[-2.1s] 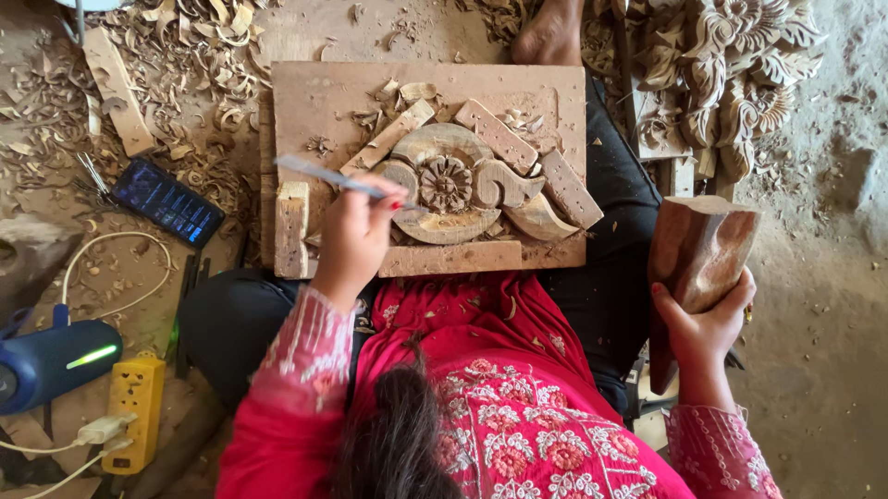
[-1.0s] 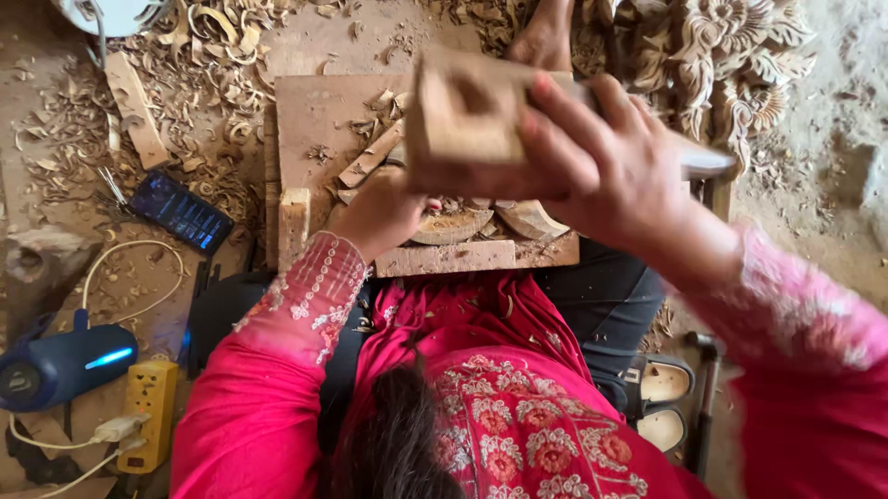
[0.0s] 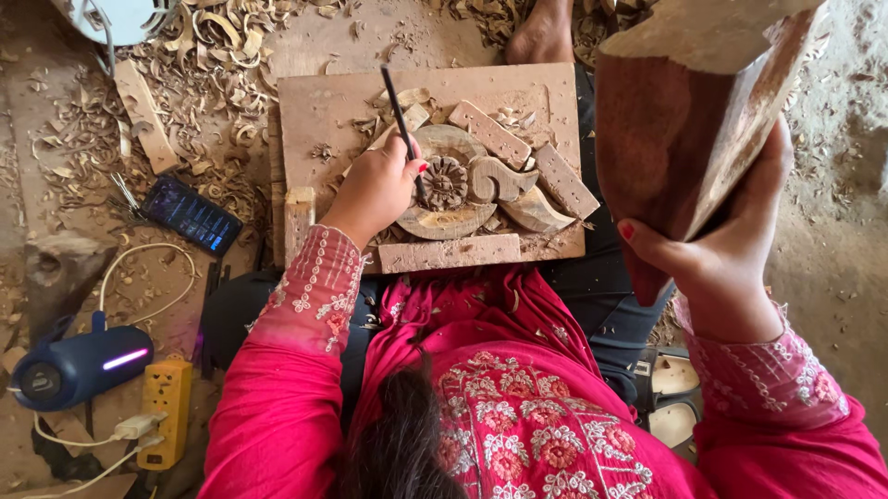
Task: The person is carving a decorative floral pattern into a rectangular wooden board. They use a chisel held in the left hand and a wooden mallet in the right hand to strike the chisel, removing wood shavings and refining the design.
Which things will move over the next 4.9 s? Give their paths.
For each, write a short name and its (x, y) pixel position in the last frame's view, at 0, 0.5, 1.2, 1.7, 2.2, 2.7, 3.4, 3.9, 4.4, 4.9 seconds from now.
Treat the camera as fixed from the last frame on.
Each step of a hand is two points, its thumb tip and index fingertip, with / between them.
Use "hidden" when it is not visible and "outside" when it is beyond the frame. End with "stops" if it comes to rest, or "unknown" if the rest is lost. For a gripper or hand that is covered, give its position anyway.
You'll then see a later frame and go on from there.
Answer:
wooden mallet: (690, 132) (524, 76) (589, 123) (609, 129) (616, 67) (606, 100) (662, 191) (701, 276) (703, 264) (717, 255)
thin metal chisel: (404, 132) (428, 148) (335, 171) (404, 164) (419, 157) (311, 169) (345, 160) (279, 239) (232, 296) (198, 337)
left hand: (419, 161)/(411, 155) (428, 179)/(421, 170) (376, 172)/(374, 176) (421, 188)/(420, 184) (413, 183)/(425, 182) (351, 187)/(347, 188) (368, 168)/(376, 181) (494, 277)/(482, 270) (214, 272)/(220, 259) (207, 347)/(205, 345)
right hand: (630, 229)/(754, 114) (556, 137)/(621, 52) (572, 206)/(668, 101) (594, 226)/(708, 131) (543, 124)/(580, 51) (577, 198)/(686, 85) (630, 266)/(721, 171) (661, 297)/(750, 264) (670, 288)/(754, 259) (664, 277)/(746, 247)

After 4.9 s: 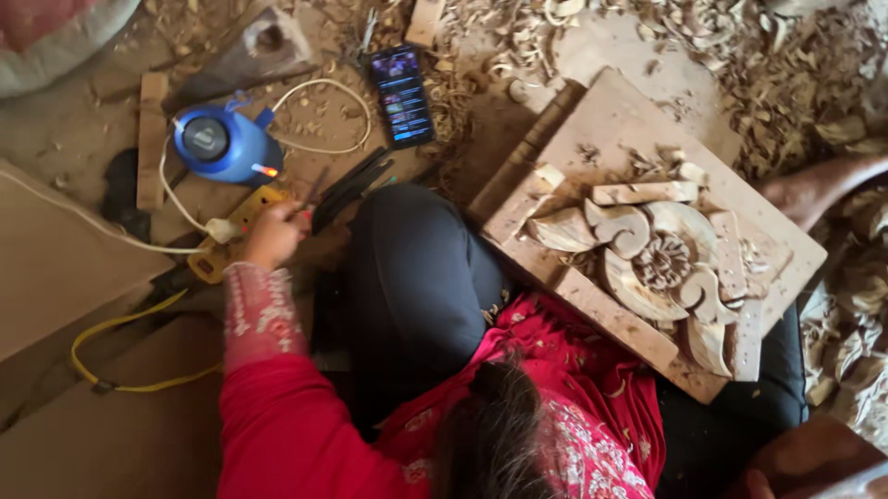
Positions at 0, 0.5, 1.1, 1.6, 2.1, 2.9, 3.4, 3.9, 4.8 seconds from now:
wooden mallet: (819, 464) (814, 464) (786, 462) (776, 454) (774, 458) outside outside outside (880, 452)
dark metal gouge chisel: hidden hidden hidden (773, 315) (844, 294) (834, 305) (819, 323) (784, 335) (781, 348)
left hand: (310, 213)/(307, 209) (343, 210)/(333, 203) (319, 219)/(308, 196) (728, 307)/(746, 297) (887, 295)/(862, 306) (881, 308)/(855, 313) (867, 337)/(834, 339) (839, 358)/(804, 354) (821, 369)/(790, 362)
right hand: (754, 447)/(847, 476) (744, 446)/(835, 478) (741, 451)/(844, 488) (718, 446)/(821, 484) (715, 455)/(810, 490) outside outside outside outside

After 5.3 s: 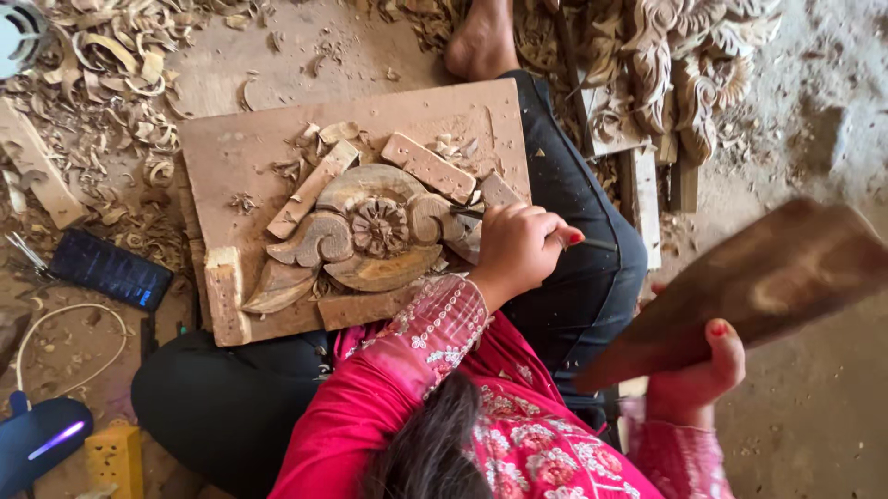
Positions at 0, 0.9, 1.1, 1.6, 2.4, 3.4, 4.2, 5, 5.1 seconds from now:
wooden mallet: (742, 291) (695, 305) (627, 303) (631, 289) (650, 204) (683, 99) (579, 92) (634, 45) (541, 55)
dark metal gouge chisel: (534, 229) (523, 235) (514, 238) (508, 229) (509, 186) (471, 138) (470, 157) (461, 122) (458, 130)
left hand: (574, 237)/(563, 245) (561, 249)/(547, 255) (560, 248)/(546, 250) (560, 234)/(552, 242) (554, 172)/(548, 180) (470, 157)/(472, 149) (462, 173)/(464, 159) (448, 165)/(443, 146) (448, 163)/(436, 143)
right hand: (676, 328)/(676, 291) (649, 328)/(625, 285) (634, 334)/(631, 281) (651, 322)/(646, 263) (661, 239)/(693, 138) (639, 165)/(742, 62) (605, 136)/(694, 55) (585, 87)/outside (570, 90)/outside

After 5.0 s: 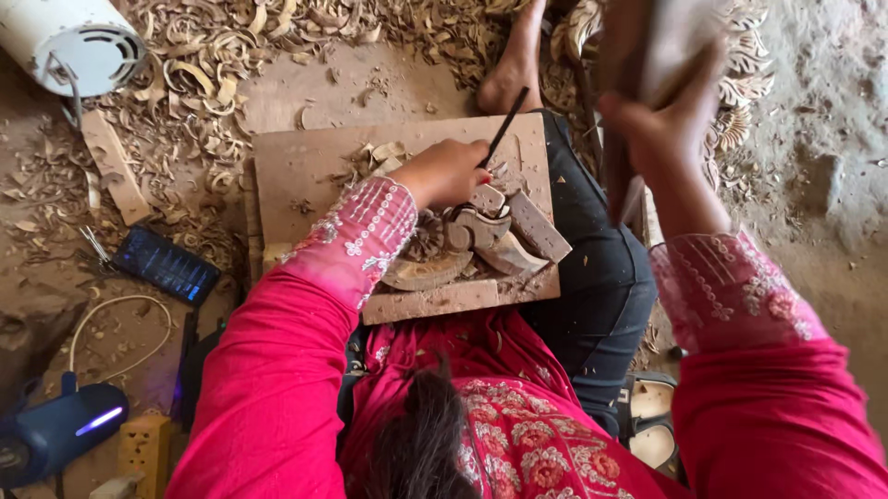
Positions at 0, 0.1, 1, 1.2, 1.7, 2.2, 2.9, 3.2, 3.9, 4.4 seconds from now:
wooden mallet: (652, 76) (571, 83) (519, 53) (495, 57) (449, 25) (406, 72) (368, 138) (381, 145) (546, 239) (543, 238)
dark metal gouge chisel: (497, 141) (494, 148) (441, 155) (432, 154) (410, 171) (405, 186) (390, 210) (411, 227) (382, 211) (410, 207)
left hand: (484, 178)/(479, 163) (484, 176)/(474, 160) (449, 170)/(440, 167) (442, 171)/(432, 170) (431, 183)/(420, 183) (428, 195)/(418, 199) (416, 213)/(409, 220) (417, 220)/(410, 224) (414, 210)/(408, 207) (440, 205)/(430, 205)
right hand: (609, 112)/(692, 27) (596, 113)/(651, 29) (508, 87)/(522, 6) (498, 75)/outside (460, 83)/outside (436, 111)/(396, 38) (390, 175)/(302, 107) (399, 194)/(291, 149) (546, 295)/(589, 222) (542, 298)/(584, 216)

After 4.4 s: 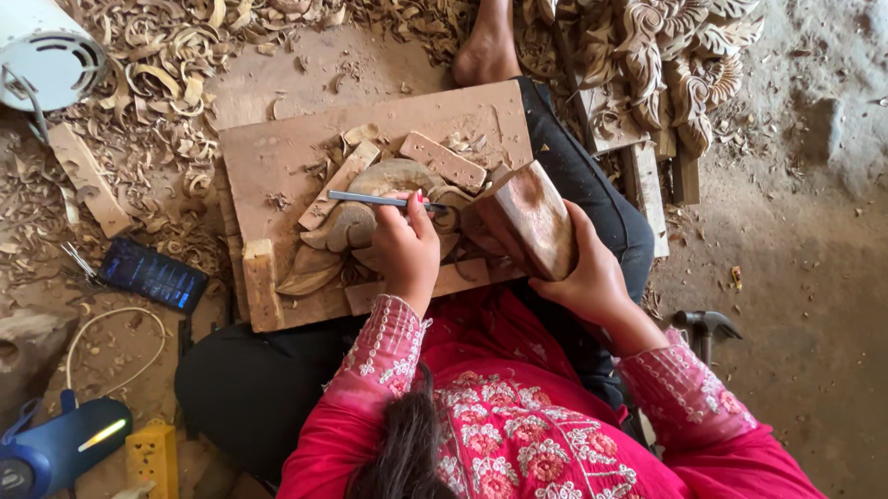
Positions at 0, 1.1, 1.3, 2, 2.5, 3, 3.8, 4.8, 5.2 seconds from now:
wooden mallet: (527, 222) (502, 16) (506, 46) (661, 65) (663, 137) (643, 215) (651, 205) (501, 41) (538, 22)
dark metal gouge chisel: (388, 201) (437, 152) (450, 155) (499, 145) (525, 168) (483, 170) (404, 173) (459, 150) (473, 141)
left hand: (419, 197)/(409, 197) (444, 161)/(434, 157) (452, 165)/(442, 158) (469, 183)/(481, 174) (488, 194)/(496, 188) (469, 173)/(476, 167) (432, 177)/(421, 178) (467, 165)/(455, 156) (478, 169)/(465, 156)
right hand: (530, 283)/(567, 196) (504, 74)/outside (532, 87)/outside (598, 140)/(687, 60) (615, 202)/(699, 128) (613, 259)/(686, 191) (622, 261)/(708, 191) (517, 52)/outside (550, 61)/outside

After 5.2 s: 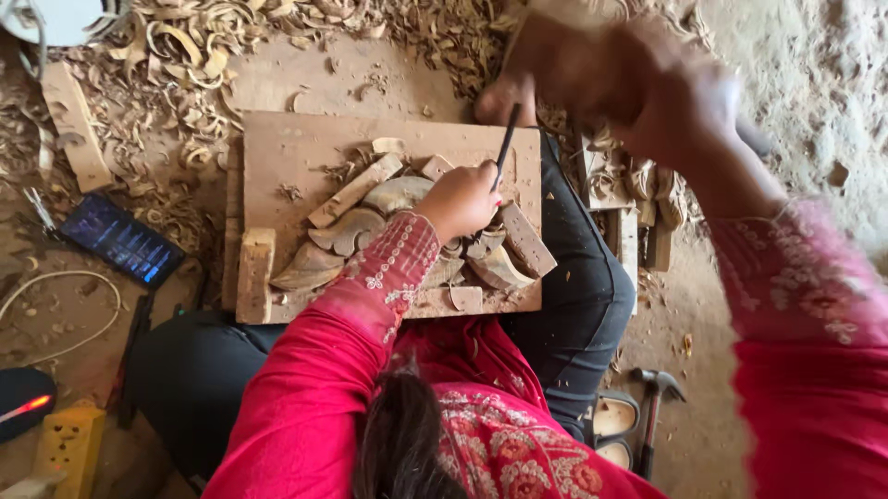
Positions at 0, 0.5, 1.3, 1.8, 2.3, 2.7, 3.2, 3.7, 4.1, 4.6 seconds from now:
wooden mallet: (597, 72) (637, 68) (445, 137) (662, 310) (681, 299) (743, 288) (677, 232) (652, 176) (631, 127) (594, 118)
dark metal gouge chisel: (499, 164) (484, 166) (419, 208) (558, 265) (556, 249) (539, 246) (544, 211) (537, 190) (516, 177) (504, 179)
left hand: (499, 191)/(488, 177) (493, 194)/(480, 176) (452, 199)/(451, 203) (575, 279)/(569, 263) (575, 251)/(569, 254) (570, 250)/(559, 252) (578, 209)/(555, 221) (558, 174)/(554, 188) (538, 157)/(539, 164) (521, 154)/(520, 155)
right hand: (597, 109)/(622, 24) (587, 91)/(647, 4) (481, 167)/(468, 81) (636, 329)/(693, 290) (648, 326)/(728, 291) (682, 343)/(792, 266) (663, 277)/(739, 184) (660, 200)/(693, 118) (640, 166)/(655, 75) (607, 145)/(612, 53)

